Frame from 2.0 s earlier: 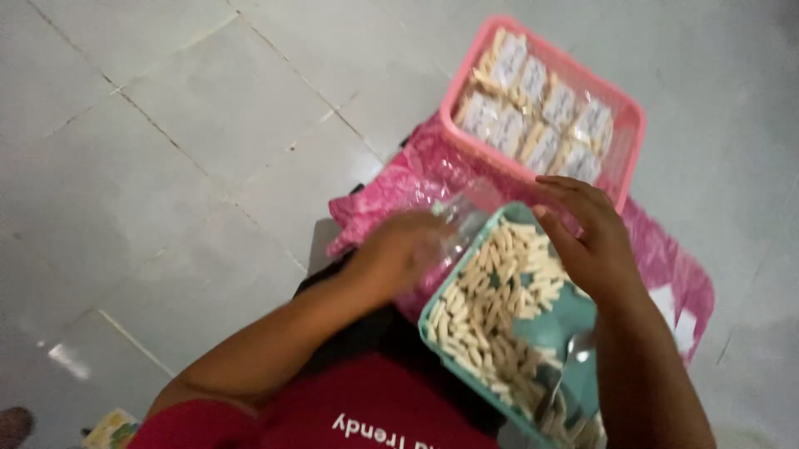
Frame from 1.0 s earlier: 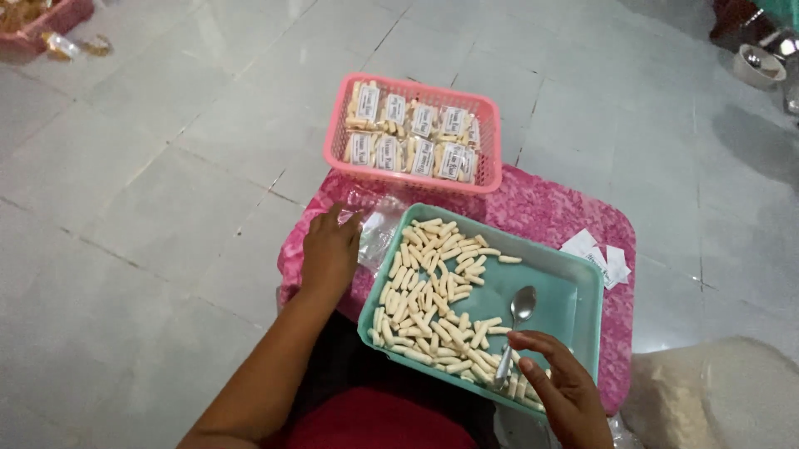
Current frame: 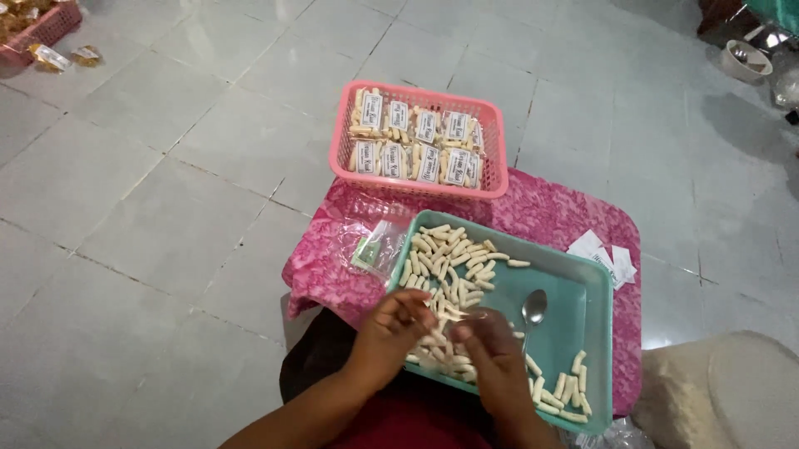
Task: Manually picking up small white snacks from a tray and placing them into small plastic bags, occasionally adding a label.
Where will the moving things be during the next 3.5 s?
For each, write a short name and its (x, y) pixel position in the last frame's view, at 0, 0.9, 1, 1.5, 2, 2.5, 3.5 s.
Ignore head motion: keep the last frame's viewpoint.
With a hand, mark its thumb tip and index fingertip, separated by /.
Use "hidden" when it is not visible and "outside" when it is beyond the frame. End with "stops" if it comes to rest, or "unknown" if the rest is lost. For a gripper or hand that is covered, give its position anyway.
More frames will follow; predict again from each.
small clear plastic bag: (439, 334) (482, 340) (503, 336) (516, 316) (482, 339) (469, 327) (453, 326)
spare clear plastic bag: hidden (423, 277) (385, 249) (391, 240) hidden hidden hidden
left hand: (433, 322)/(431, 301) (430, 310)/(432, 312) (394, 279)/(398, 271) (394, 262)/(384, 224) (480, 333)/(478, 328) (455, 304)/(457, 299) (440, 294)/(429, 309)
right hand: (461, 330)/(458, 322) (504, 331)/(486, 316) (516, 330)/(509, 309) (529, 324)/(511, 342) (506, 328)/(490, 325) (484, 339)/(477, 354) (481, 346)/(481, 340)

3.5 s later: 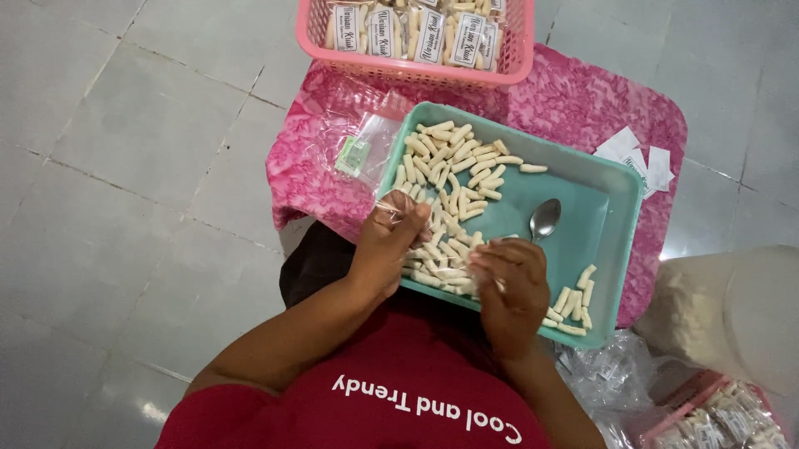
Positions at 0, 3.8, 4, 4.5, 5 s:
small clear plastic bag: (439, 237) (398, 202) (409, 224) (438, 246) (444, 238)
left hand: (425, 201)/(413, 218) (414, 200)/(408, 216) (422, 223)/(417, 238) (444, 246)/(433, 249) (425, 228)/(420, 228)
right hand: (470, 260)/(470, 254) (644, 419)/(654, 352) (537, 304)/(534, 294) (477, 270)/(461, 261) (473, 266)/(476, 255)

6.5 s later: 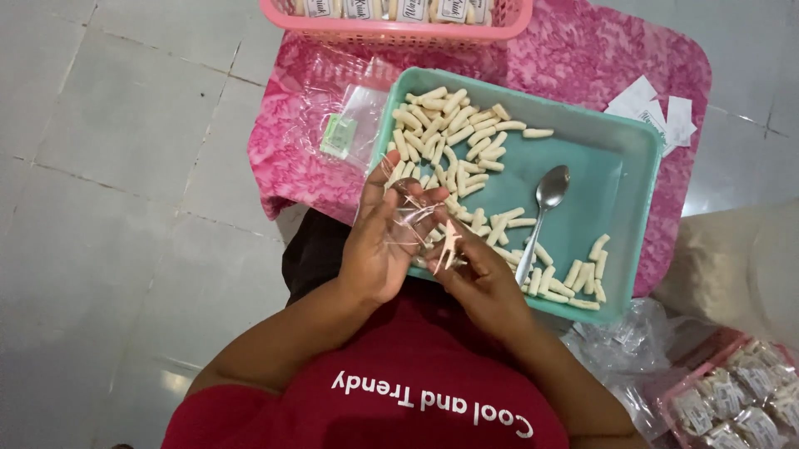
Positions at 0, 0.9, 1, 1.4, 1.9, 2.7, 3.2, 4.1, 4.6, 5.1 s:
small clear plastic bag: (422, 224) (352, 199) (349, 196) (347, 193) (339, 189) (322, 191) (379, 199) (408, 185) (438, 175) (442, 176)
metal spoon: (541, 220) (541, 220) (541, 220) (542, 207) (430, 249) (453, 199) (602, 211) (554, 204) hidden (579, 186)
bunch of white snack sticks: hidden hidden hidden hidden hidden hidden hidden (516, 223) (471, 191) (451, 178)
left hand: (389, 193)/(395, 158) (309, 166)/(331, 147) (297, 161)/(321, 142) (293, 157)/(316, 138) (285, 151)/(310, 137) (269, 156)/(293, 140) (328, 155)/(350, 142) (362, 137)/(392, 136) (403, 121)/(420, 132) (394, 122)/(412, 137)
right hand: (432, 265)/(439, 206) (562, 259)/(539, 248) (554, 259)/(525, 255) (576, 237)/(560, 232) (492, 257)/(494, 253) (553, 223)/(563, 218) (676, 247)/(652, 229) (628, 216)/(640, 203) (538, 224)/(540, 227) (657, 223)/(683, 222)

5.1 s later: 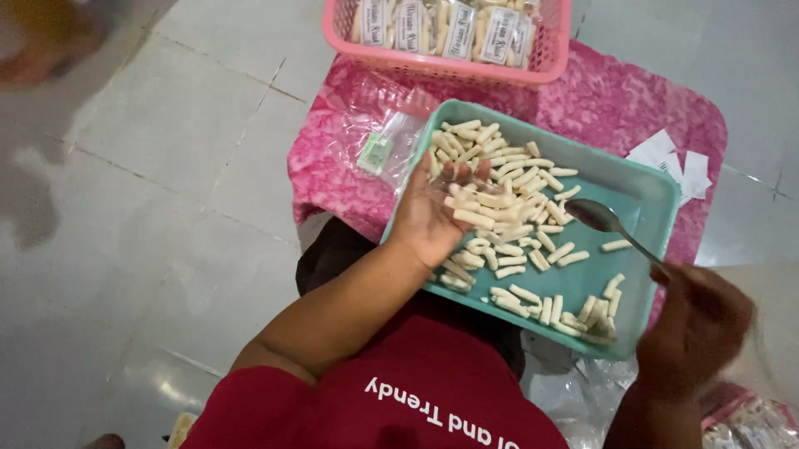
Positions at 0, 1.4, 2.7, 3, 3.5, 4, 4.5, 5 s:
small clear plastic bag: (468, 206) (471, 205) (449, 196) (451, 192) (465, 191) (479, 198) (488, 206) (486, 207)
metal spoon: (622, 233) (603, 221) (539, 226) (526, 252) (622, 232) (599, 208) (564, 227) (638, 295)
bunch of white snack sticks: (477, 208) (478, 206) (450, 193) (452, 191) (464, 189) (482, 198) (488, 206) (486, 207)
left hand: (429, 151)/(444, 167) (441, 154)/(460, 164) (399, 145)/(425, 153) (406, 144)/(429, 154) (420, 144)/(442, 154) (447, 161)/(475, 160) (450, 165)/(487, 173) (449, 164)/(483, 174)
right hand: (670, 272)/(695, 273) (643, 221)/(668, 214) (566, 217)/(560, 213) (548, 235)/(538, 233) (671, 219)/(666, 218) (644, 218)/(671, 212) (627, 351)/(644, 339) (654, 323)/(661, 321)

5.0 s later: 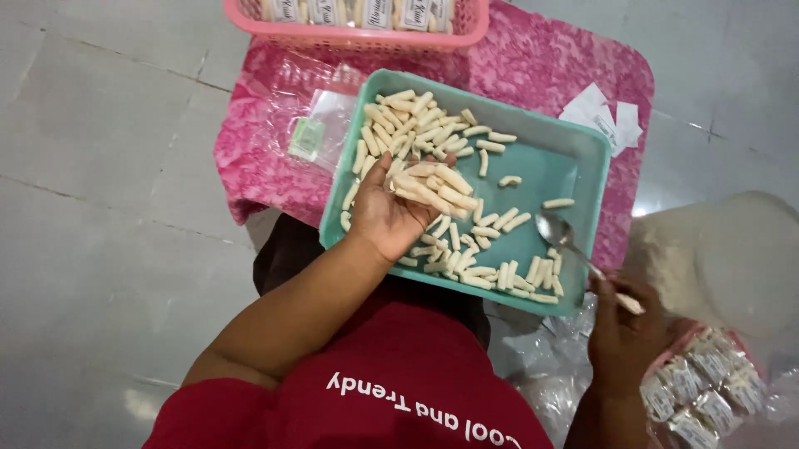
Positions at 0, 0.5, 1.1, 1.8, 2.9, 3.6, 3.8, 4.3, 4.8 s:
small clear plastic bag: (433, 190) (451, 201) (478, 177) (482, 194) (466, 218) (445, 227) (441, 223) (455, 220) (464, 210)
metal spoon: (583, 258) (529, 227) (545, 224) stops
bunch of white snack sticks: (433, 190) (451, 201) (475, 177) (476, 196) (463, 218) (445, 228) (441, 225) (455, 220) (464, 212)
left hand: (391, 150)/(425, 157) (404, 160)/(428, 172) (400, 166)/(436, 155) (453, 224)/(461, 199) (456, 239)/(441, 221) (447, 209)/(456, 205) (442, 198)/(451, 181) (453, 225)/(454, 197) (455, 243)/(446, 192)
right hand: (603, 283)/(610, 281) (512, 263)/(521, 254) (508, 174)/(508, 180) (532, 166)/(536, 163) (495, 190)/(490, 200) (456, 227)/(462, 211) (452, 236)/(458, 209) (472, 227)/(474, 215) (466, 242)/(470, 224)

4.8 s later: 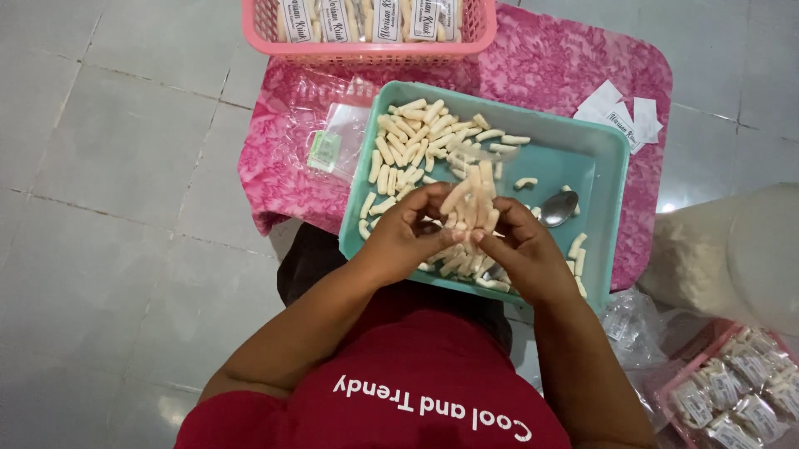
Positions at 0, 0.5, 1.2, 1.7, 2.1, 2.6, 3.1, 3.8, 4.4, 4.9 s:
small clear plastic bag: (472, 203) (477, 204) (480, 226) (465, 229) (460, 237) (460, 239) (451, 252) (459, 260) (454, 264) (472, 253)
bunch of white snack sticks: (472, 206) (477, 208) (480, 228) (464, 234) (459, 239) (459, 244) (448, 260) (458, 269) (448, 276) (469, 257)
left hand: (464, 237)/(453, 187) (460, 237)/(465, 201) (465, 241)/(469, 201) (459, 220)/(453, 200) (467, 239)/(457, 219) (468, 234)/(465, 196) (463, 230)/(462, 207) (468, 233)/(462, 186) (464, 240)/(466, 199) (462, 241)/(479, 227)
right hand: (476, 236)/(479, 218) (471, 237)/(477, 221) (478, 231)/(478, 210) (476, 240)/(474, 223) (466, 240)/(467, 219) (481, 237)/(481, 226) (466, 247)/(468, 238) (477, 239)/(480, 236) (504, 221)/(494, 219) (518, 215)/(526, 192)

